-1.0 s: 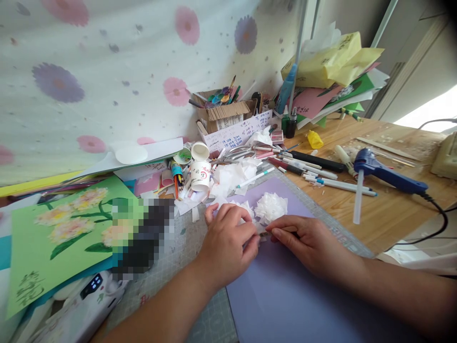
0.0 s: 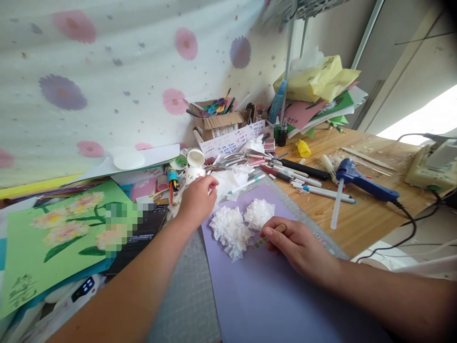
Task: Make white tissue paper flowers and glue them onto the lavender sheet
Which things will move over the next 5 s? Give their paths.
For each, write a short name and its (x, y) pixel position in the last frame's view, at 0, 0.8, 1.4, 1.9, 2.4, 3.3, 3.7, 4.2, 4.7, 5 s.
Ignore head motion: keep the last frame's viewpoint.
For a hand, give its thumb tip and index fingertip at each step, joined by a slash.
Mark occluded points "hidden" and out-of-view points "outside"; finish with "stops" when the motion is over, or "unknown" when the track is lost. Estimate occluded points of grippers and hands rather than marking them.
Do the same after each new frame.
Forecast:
small white tissue square: hidden hidden (236, 187) (232, 223) (228, 224) (218, 218) (222, 218) (227, 221) (234, 233) (237, 236)
left hand: (213, 191)/(217, 188) (231, 184)/(227, 184) (234, 177)/(236, 180) (224, 221)/(232, 222) (223, 222)/(220, 226) (206, 215)/(211, 216) (213, 219)/(214, 219) (218, 220)/(218, 222) (231, 231)/(228, 236) (235, 234)/(231, 240)
right hand: (264, 229)/(265, 245) (262, 230)/(264, 244) (262, 229)/(264, 242) (266, 226)/(264, 238) (266, 223)/(261, 232) (264, 226)/(259, 235) (264, 226)/(258, 234) (265, 227)/(260, 235) (264, 232)/(260, 240) (263, 235)/(257, 242)

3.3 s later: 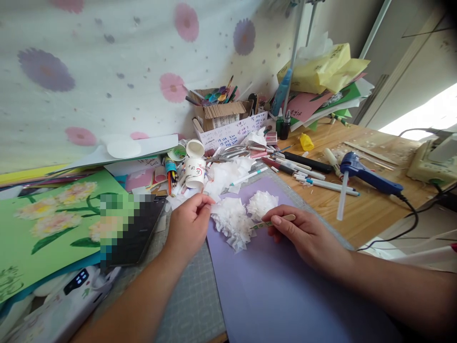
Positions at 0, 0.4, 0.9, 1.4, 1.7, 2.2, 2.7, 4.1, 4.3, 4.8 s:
pointed wooden craft stick: (274, 222) (274, 222) (276, 221) (275, 225) (272, 227) (272, 229) (273, 230) (271, 234) (271, 234) (287, 224)
small white tissue square: (220, 209) (224, 209) (230, 211) (238, 224) (242, 227) (246, 232) (249, 233) (252, 238) stops
left hand: (208, 206)/(213, 207) (215, 210)/(217, 209) (221, 210)/(221, 212) (235, 221)/(231, 226) (239, 224)/(234, 231) (244, 226)/(237, 238) (246, 230)/(240, 240) (249, 233)/(246, 243) (248, 237)/(249, 246) (244, 238)/(246, 245)
right hand: (270, 216)/(264, 226) (270, 216)/(263, 224) (272, 217)/(265, 225) (270, 222)/(265, 231) (268, 226)/(261, 233) (267, 228)/(260, 234) (268, 230)/(260, 239) (266, 235)/(259, 243) (264, 236)/(256, 242) (285, 219)/(278, 228)

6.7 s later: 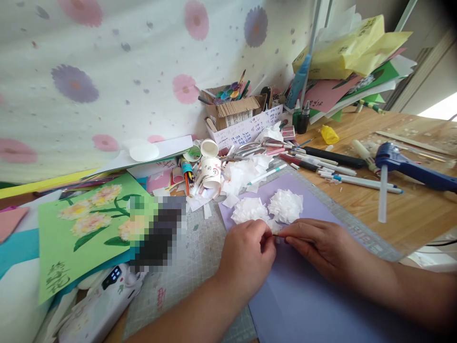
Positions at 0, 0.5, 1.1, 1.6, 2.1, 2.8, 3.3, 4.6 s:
pointed wooden craft stick: (283, 235) (283, 236) (283, 235) (282, 236) (303, 227) (309, 222) (298, 254) (330, 225)
left hand: (267, 240)/(270, 246) (266, 241)/(271, 245) (265, 241)/(269, 246) (266, 242)/(270, 246) (248, 215)/(249, 220) (266, 237)/(271, 229) (240, 213)/(248, 211) (286, 241)/(298, 255)
right hand: (287, 241)/(273, 240) (287, 241)/(275, 240) (288, 239)/(277, 242) (287, 242)/(275, 241) (300, 226)/(291, 232) (308, 218)/(298, 225) (326, 298)/(301, 280) (365, 261)/(347, 261)

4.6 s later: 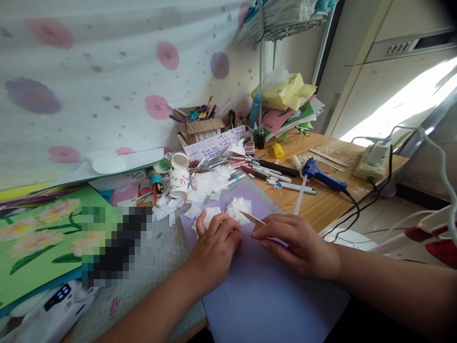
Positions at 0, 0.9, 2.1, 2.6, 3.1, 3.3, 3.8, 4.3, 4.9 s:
pointed wooden craft stick: (254, 220) (250, 206) (256, 211) stops
blue hot glue gun: (321, 176) (321, 176) hidden hidden (320, 175) (332, 160) (284, 197) (281, 230) (277, 240)
left hand: (231, 238)/(239, 248) (143, 212)/(143, 214) (211, 239)/(213, 250) (208, 244)/(210, 255) (201, 252)/(199, 258) (203, 252)/(202, 259) (203, 258)/(208, 262) (204, 257)/(207, 262) (205, 263)/(207, 262)
right hand: (265, 241)/(255, 243) (255, 228)/(246, 222) unknown

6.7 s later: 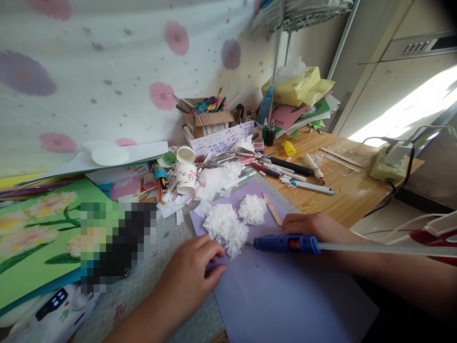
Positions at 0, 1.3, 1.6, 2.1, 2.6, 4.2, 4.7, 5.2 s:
blue hot glue gun: (291, 245) (291, 246) (294, 250) (293, 243) (291, 240) (274, 226) (368, 153) (346, 159)
right hand: (290, 246)/(296, 252) (291, 244)/(300, 252) (288, 249)/(300, 255) (292, 243)/(298, 249) (289, 241)/(297, 249) (290, 233)/(285, 230) (353, 159)/(356, 168) (332, 163)/(339, 170)

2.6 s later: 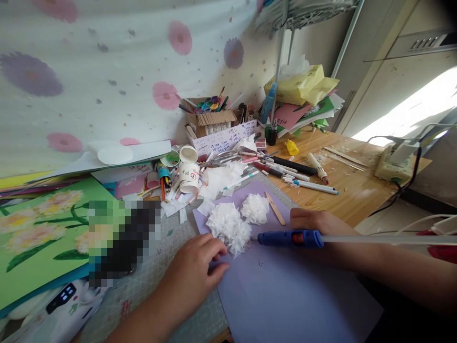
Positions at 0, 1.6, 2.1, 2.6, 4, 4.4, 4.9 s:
pointed wooden craft stick: (276, 209) (276, 209) (276, 209) (276, 209) (284, 215) (292, 193) (300, 193)
blue hot glue gun: (295, 239) (279, 224) (371, 153) (348, 159) (359, 163) stops
small white tissue square: (206, 207) (206, 207) (206, 207) (206, 207) (206, 204) (221, 212) (258, 232)
left hand: (223, 265)/(225, 262) (221, 268)/(225, 261) (218, 262)/(223, 260) (218, 263)/(224, 261) (205, 200)/(204, 198) (216, 210)/(217, 212) (261, 221)/(259, 227)
right hand: (292, 241)/(300, 248) (293, 233)/(288, 229) (357, 159)/(360, 167) (335, 163)/(343, 170) (284, 210)/(286, 217) (290, 200)/(283, 202) (294, 188)/(303, 198)

